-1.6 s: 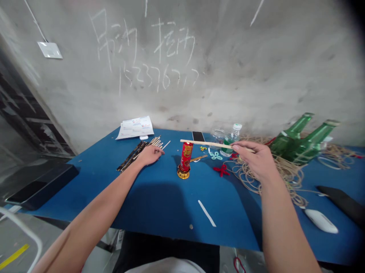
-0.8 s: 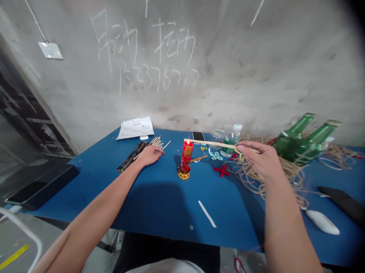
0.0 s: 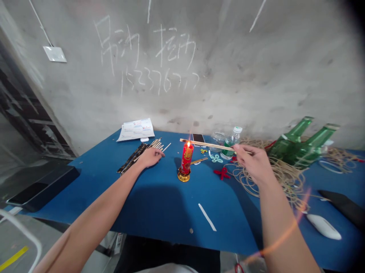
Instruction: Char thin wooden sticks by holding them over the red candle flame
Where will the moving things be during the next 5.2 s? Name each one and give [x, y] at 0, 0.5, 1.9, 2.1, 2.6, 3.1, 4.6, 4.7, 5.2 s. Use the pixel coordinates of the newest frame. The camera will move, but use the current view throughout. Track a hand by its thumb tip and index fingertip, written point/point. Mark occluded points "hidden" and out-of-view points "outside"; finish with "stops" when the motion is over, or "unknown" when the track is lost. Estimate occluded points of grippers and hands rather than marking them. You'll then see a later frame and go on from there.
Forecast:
thin flat wooden stick: [216, 146] [213, 147] [212, 146] [212, 145] [211, 146] [210, 146] [206, 146] stops
right hand: [234, 145]/[232, 152] [231, 147]/[227, 149] [229, 149]/[226, 148] [229, 149]/[226, 148] [228, 148]/[225, 148] [226, 149]/[223, 148] [223, 149]/[220, 149] stops

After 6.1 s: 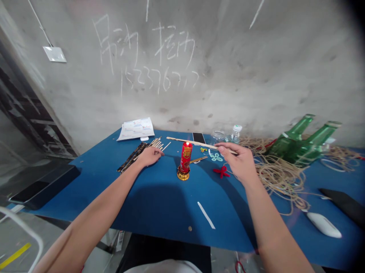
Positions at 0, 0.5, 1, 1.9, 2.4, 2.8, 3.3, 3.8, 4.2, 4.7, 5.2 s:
thin flat wooden stick: [202, 145] [201, 145] [199, 144] [198, 144] [197, 143] [196, 143] stops
right hand: [218, 148]/[216, 147] [217, 148]/[214, 147] [216, 148]/[213, 147] [215, 148]/[212, 147] [214, 148]/[211, 147] [213, 148]/[210, 147] [213, 148]/[210, 148] [211, 148]/[208, 147] stops

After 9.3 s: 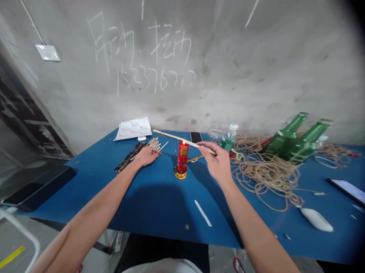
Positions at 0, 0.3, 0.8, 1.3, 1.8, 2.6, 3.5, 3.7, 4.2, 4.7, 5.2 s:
thin flat wooden stick: [185, 140] [184, 140] [183, 141] [182, 138] [180, 137] [180, 138] [178, 138] stops
right hand: [200, 147]/[197, 146] [200, 147]/[197, 146] [199, 147]/[196, 146] [201, 146]/[200, 144] [206, 144]/[205, 142] stops

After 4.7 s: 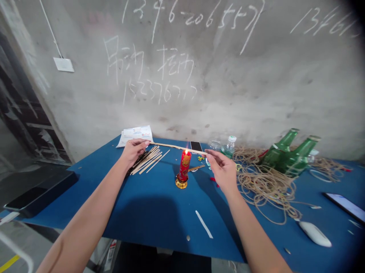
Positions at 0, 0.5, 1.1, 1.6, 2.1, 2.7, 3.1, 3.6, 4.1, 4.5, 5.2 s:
left hand: [150, 143]/[149, 143] [149, 144]/[147, 145] [148, 145]/[146, 147] [147, 145]/[146, 145] [146, 144]/[145, 146] [145, 143]/[139, 150] [145, 142]/[138, 149] [146, 142]/[140, 148] [145, 141]/[144, 144] [145, 141]/[146, 142] [144, 140]/[141, 145]

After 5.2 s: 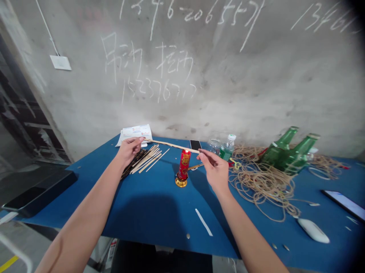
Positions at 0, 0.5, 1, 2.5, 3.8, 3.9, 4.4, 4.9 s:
thin flat wooden stick: [173, 145] [172, 145] [172, 145] [172, 144] [167, 143] [167, 143] [165, 142] [164, 142]
right hand: [201, 155]/[199, 151] [200, 155]/[198, 151] [200, 155]/[198, 151] [207, 152]/[204, 149] [214, 150]/[208, 148] [215, 150]/[209, 148] stops

